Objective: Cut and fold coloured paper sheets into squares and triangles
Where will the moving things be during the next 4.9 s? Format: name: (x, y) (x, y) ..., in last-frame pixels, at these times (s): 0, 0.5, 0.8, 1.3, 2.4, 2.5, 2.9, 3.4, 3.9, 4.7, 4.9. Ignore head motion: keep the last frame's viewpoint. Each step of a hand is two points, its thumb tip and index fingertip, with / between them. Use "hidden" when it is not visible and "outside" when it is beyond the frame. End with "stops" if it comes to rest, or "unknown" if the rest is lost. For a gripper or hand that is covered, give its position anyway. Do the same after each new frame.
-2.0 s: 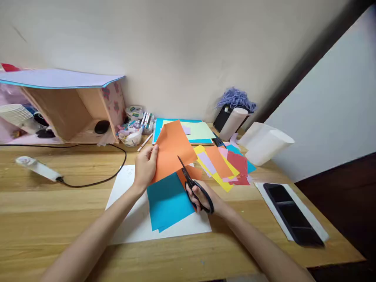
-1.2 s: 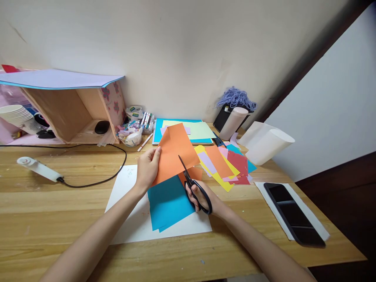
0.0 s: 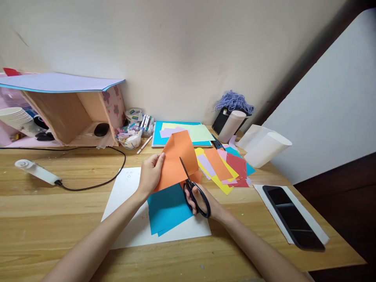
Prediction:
folded orange paper triangle: (172, 165) (172, 166) (174, 169) (174, 169) (178, 175) (179, 175) (178, 177) (171, 189) (172, 191) stops
left hand: (165, 155)/(166, 165) (166, 156)/(167, 165) (168, 157)/(169, 166) (168, 158)/(169, 167) (174, 161)/(176, 169) (174, 161)/(177, 168) (174, 160)/(176, 168) (170, 160)/(165, 171) (172, 161)/(168, 173) (174, 162)/(172, 174) (174, 162)/(172, 174)
right hand: (195, 187)/(187, 198) (190, 185)/(189, 196) (196, 184)/(187, 196) (190, 185)/(189, 196) (193, 183)/(191, 199) (193, 183)/(191, 198) (192, 185)/(191, 197) (189, 189)/(186, 204) stops

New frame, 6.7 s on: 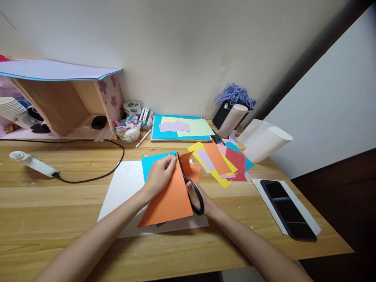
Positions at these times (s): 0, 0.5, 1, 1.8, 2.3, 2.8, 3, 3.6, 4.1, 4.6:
black-handled scissors: hidden (187, 180) (206, 159) (223, 152) (241, 151) (215, 157) stops
folded orange paper triangle: (171, 197) (171, 198) (141, 189) (150, 190) (150, 190) (140, 189) (138, 180) (144, 179) (143, 172) (152, 188)
folded orange paper triangle: (194, 172) (194, 172) (194, 172) (194, 172) (194, 172) (194, 172) (194, 172) (184, 177) (185, 182) (167, 185)
orange paper strip: (186, 162) (186, 162) (186, 162) (201, 164) (220, 157) (213, 154) stops
left hand: (176, 158)/(171, 170) (176, 158)/(170, 170) (153, 155)/(147, 160) (192, 153)/(182, 156) (157, 163)/(153, 157) (144, 169)/(139, 174) (137, 162)/(137, 162) (151, 189)/(152, 168) (144, 175)/(151, 167) (155, 182)/(163, 170)

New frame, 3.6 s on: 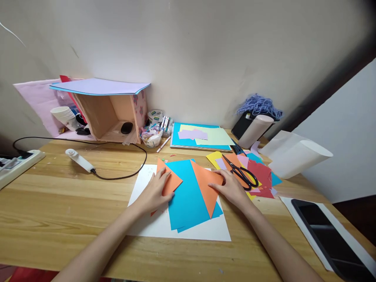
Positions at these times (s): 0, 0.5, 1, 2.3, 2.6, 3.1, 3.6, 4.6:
folded orange paper triangle: (168, 181) (168, 175) (177, 191) (186, 191) (157, 166) (151, 172) stops
folded orange paper triangle: (207, 184) (207, 189) (191, 190) (185, 177) (155, 161) (151, 168) stops
blue paper sheet: (189, 196) (189, 196) (189, 196) (189, 196) (189, 196) (191, 195) (198, 197) (202, 196)
left hand: (172, 192)/(173, 172) (168, 177)/(173, 171) (179, 185)/(185, 174) (170, 190)/(181, 173) (150, 174)/(153, 160) (169, 182)/(169, 178) (181, 192)/(184, 184) (186, 180)/(188, 167)
right hand: (211, 182)/(212, 172) (215, 176)/(217, 179) (203, 181)/(201, 180) (207, 176)/(201, 173) (204, 185)/(207, 174) (204, 194)/(206, 182) (209, 191)/(211, 184) (215, 174)/(215, 169)

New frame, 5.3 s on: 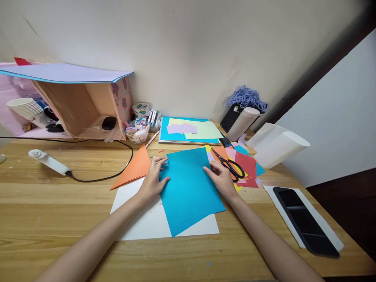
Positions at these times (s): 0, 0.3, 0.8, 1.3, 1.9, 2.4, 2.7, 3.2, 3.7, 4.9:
blue paper sheet: (189, 189) (185, 195) (182, 196) (183, 196) (183, 196) (183, 196) (184, 195) (184, 195) (182, 196) (178, 204)
left hand: (170, 176)/(171, 160) (171, 178)/(175, 172) (171, 177)/(174, 173) (172, 179)/(178, 170) (177, 186)/(184, 173) (178, 186)/(183, 173) (178, 186)/(183, 173) (177, 186)/(182, 174) (179, 189)/(184, 174) (177, 183)/(164, 189)
right hand: (205, 167)/(202, 165) (203, 177)/(192, 169) (198, 187)/(185, 181) (199, 187)/(186, 181) (198, 188)/(186, 182) (197, 188)/(186, 182) (196, 189)/(185, 183) (194, 190)/(184, 183) (193, 191)/(183, 183) (190, 184)/(184, 176)

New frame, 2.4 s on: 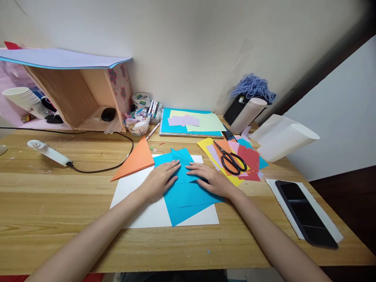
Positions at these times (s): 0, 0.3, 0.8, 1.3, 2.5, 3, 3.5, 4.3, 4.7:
blue paper sheet: (184, 187) (184, 187) (184, 187) (184, 188) (177, 194) (178, 200) (178, 201) (177, 204) (176, 204)
left hand: (178, 178)/(183, 165) (178, 178)/(183, 165) (178, 178)/(183, 166) (179, 181)/(185, 166) (178, 175)/(164, 180) stops
right hand: (198, 180)/(186, 175) (196, 181)/(185, 175) (195, 182)/(184, 175) (193, 183)/(183, 175) (191, 177)/(185, 168) (195, 170)/(191, 168) (199, 166)/(200, 170) (203, 163)/(199, 160) (204, 163)/(201, 161)

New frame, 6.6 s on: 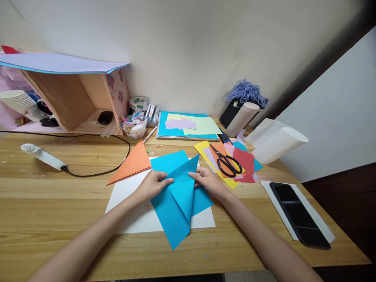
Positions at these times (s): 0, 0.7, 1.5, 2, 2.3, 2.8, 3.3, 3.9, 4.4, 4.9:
blue paper sheet: (177, 198) (180, 192) (179, 192) (178, 192) (177, 192) (176, 188) (174, 182) (171, 179) (171, 186) (174, 192)
left hand: (175, 178)/(162, 186) (175, 176)/(169, 183) (173, 176)/(168, 174) (172, 174)/(169, 177) (172, 173)/(168, 179) (169, 169)/(167, 173) (166, 166)/(164, 170) (165, 163)/(161, 167) (166, 166)/(164, 169) (170, 172)/(169, 175)
right hand: (190, 171)/(189, 175) (188, 173)/(185, 171) (186, 181)/(182, 171) (185, 180)/(183, 173) (186, 176)/(185, 176) (186, 179)/(191, 183) (186, 185)/(194, 185) (188, 196)/(189, 186) (186, 187)/(191, 188) (189, 173)/(193, 182)

